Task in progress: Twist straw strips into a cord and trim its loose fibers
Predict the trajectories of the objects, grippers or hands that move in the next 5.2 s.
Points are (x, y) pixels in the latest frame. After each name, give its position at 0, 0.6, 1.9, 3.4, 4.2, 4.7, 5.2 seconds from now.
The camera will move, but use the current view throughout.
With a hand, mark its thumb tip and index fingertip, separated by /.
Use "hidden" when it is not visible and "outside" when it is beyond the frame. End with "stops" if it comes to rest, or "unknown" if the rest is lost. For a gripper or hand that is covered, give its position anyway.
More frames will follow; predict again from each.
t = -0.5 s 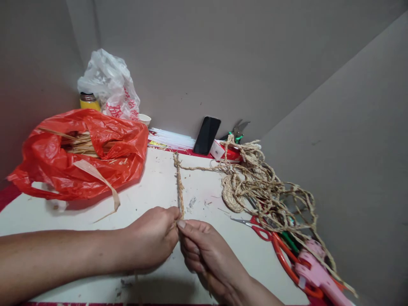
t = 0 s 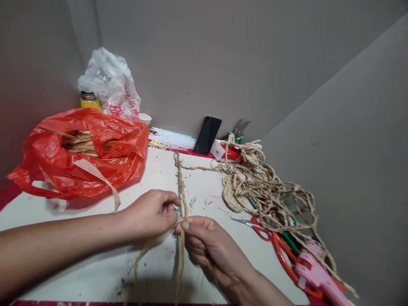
left hand: (177, 219)/(182, 219) (179, 222)/(175, 231) (183, 225)/(180, 233) (192, 224)/(181, 232) (184, 222)/(185, 237) (182, 242)/(185, 244) (181, 223)/(181, 237)
right hand: (182, 223)/(182, 233) (181, 225)/(181, 239) (178, 225)/(179, 241) (184, 215)/(181, 227) (187, 214)/(186, 229) (182, 223)/(186, 237) (182, 225)/(181, 237)

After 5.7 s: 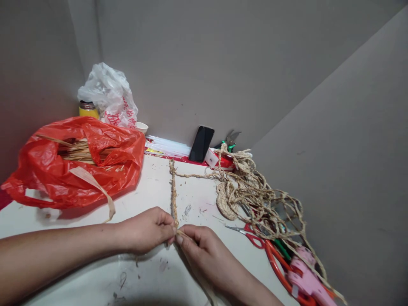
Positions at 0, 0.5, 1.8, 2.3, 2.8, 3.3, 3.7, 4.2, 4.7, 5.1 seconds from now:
flat pale straw strip: (98, 185) (98, 185) (98, 185) (101, 197) (103, 216) (171, 259) (170, 259) (177, 259) (164, 262) hidden
left hand: (175, 233)/(171, 245) (177, 234)/(171, 248) (168, 233)/(165, 240) (96, 172)/(83, 178) (113, 188)/(113, 171) (176, 232)/(177, 235) (180, 236)/(177, 241) (183, 235)/(175, 234) (173, 237)/(168, 236) (169, 238)/(166, 242)
right hand: (176, 234)/(176, 251) (172, 241)/(172, 262) unknown

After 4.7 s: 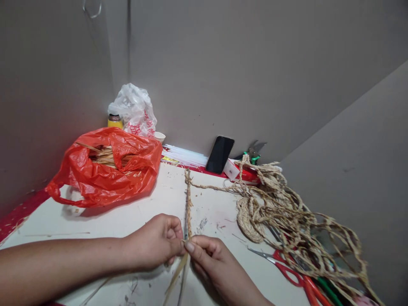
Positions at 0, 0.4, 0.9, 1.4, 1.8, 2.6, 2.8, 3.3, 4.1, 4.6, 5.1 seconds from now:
braided straw cord: (189, 218) (186, 216) (185, 223) (186, 223) (186, 221) (187, 220) (188, 220) (187, 220) (185, 228) (182, 226) (182, 225)
left hand: (187, 247)/(182, 246) (183, 248)/(179, 251) (178, 261)/(181, 252) (174, 239)/(177, 232) (184, 254)/(189, 253) (191, 254)/(181, 269) (193, 253)/(187, 266) (187, 255)/(182, 267) (188, 261)/(182, 270) (188, 265)/(182, 271) (178, 262)/(178, 269)
right hand: (188, 241)/(196, 268) (185, 240)/(186, 265) (180, 250)/(186, 273) (181, 250)/(177, 252) (185, 252)/(182, 227) (185, 250)/(187, 223) (186, 252)/(188, 223) (190, 257)/(181, 250) (177, 278)/(175, 291) (193, 256)/(190, 254) (181, 254)/(190, 276)

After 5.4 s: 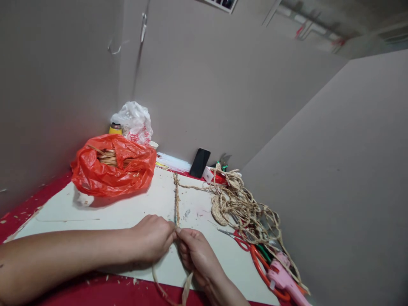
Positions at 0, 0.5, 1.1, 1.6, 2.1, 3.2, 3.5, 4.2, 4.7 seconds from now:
left hand: (172, 235)/(168, 239) (184, 255)/(179, 263) (177, 232)/(179, 242) (177, 234)/(173, 244) (178, 235)/(174, 244) (173, 235)/(173, 246) (169, 252)/(169, 251) (183, 229)/(182, 237) (182, 236)/(180, 248)
right hand: (176, 226)/(182, 245) (182, 226)/(182, 236) (178, 233)/(181, 245) (181, 237)/(180, 248) (173, 246)/(172, 260) (178, 229)/(182, 249) (178, 230)/(185, 252) (183, 229)/(183, 243) (179, 238)/(180, 252)

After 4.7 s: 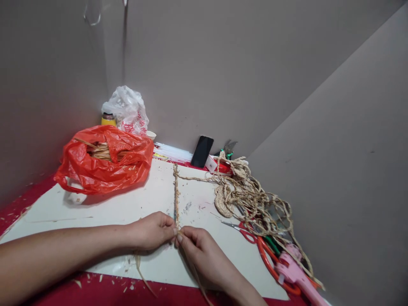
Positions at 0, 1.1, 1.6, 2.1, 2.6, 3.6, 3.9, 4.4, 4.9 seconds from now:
left hand: (180, 234)/(178, 246) (181, 236)/(175, 239) (178, 238)/(172, 243) (179, 240)/(178, 248) (175, 236)/(177, 233) (178, 237)/(173, 247) stops
right hand: (176, 235)/(178, 250) (186, 235)/(190, 255) (175, 231)/(181, 254) (174, 230)/(181, 256) (175, 231)/(179, 248) (174, 237)/(174, 253) (176, 239)/(178, 254) (176, 244)/(182, 264) (174, 256)/(187, 282)

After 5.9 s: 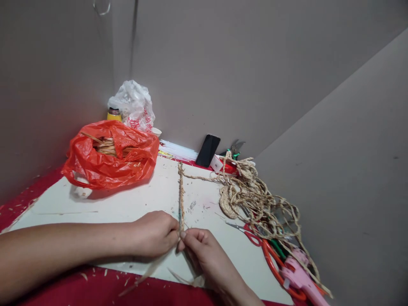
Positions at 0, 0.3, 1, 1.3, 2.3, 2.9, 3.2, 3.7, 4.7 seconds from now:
braided straw cord: (182, 207) (179, 208) (183, 205) (181, 207) (190, 203) (195, 198) (197, 196) (185, 192) (191, 137)
left hand: (176, 235)/(174, 248) (173, 251)/(172, 249) (183, 213)/(182, 229) (181, 232)/(181, 245) (192, 225)/(199, 220) (196, 214)/(197, 211) (193, 210)/(193, 210) (185, 197)/(181, 202) (191, 109)/(190, 112)
right hand: (179, 231)/(183, 251) (178, 232)/(190, 255) (184, 229)/(184, 242) (179, 232)/(181, 245) (190, 225)/(187, 234) (196, 218)/(191, 219) (193, 219)/(188, 224) (199, 217)/(192, 223) (178, 229)/(175, 237)

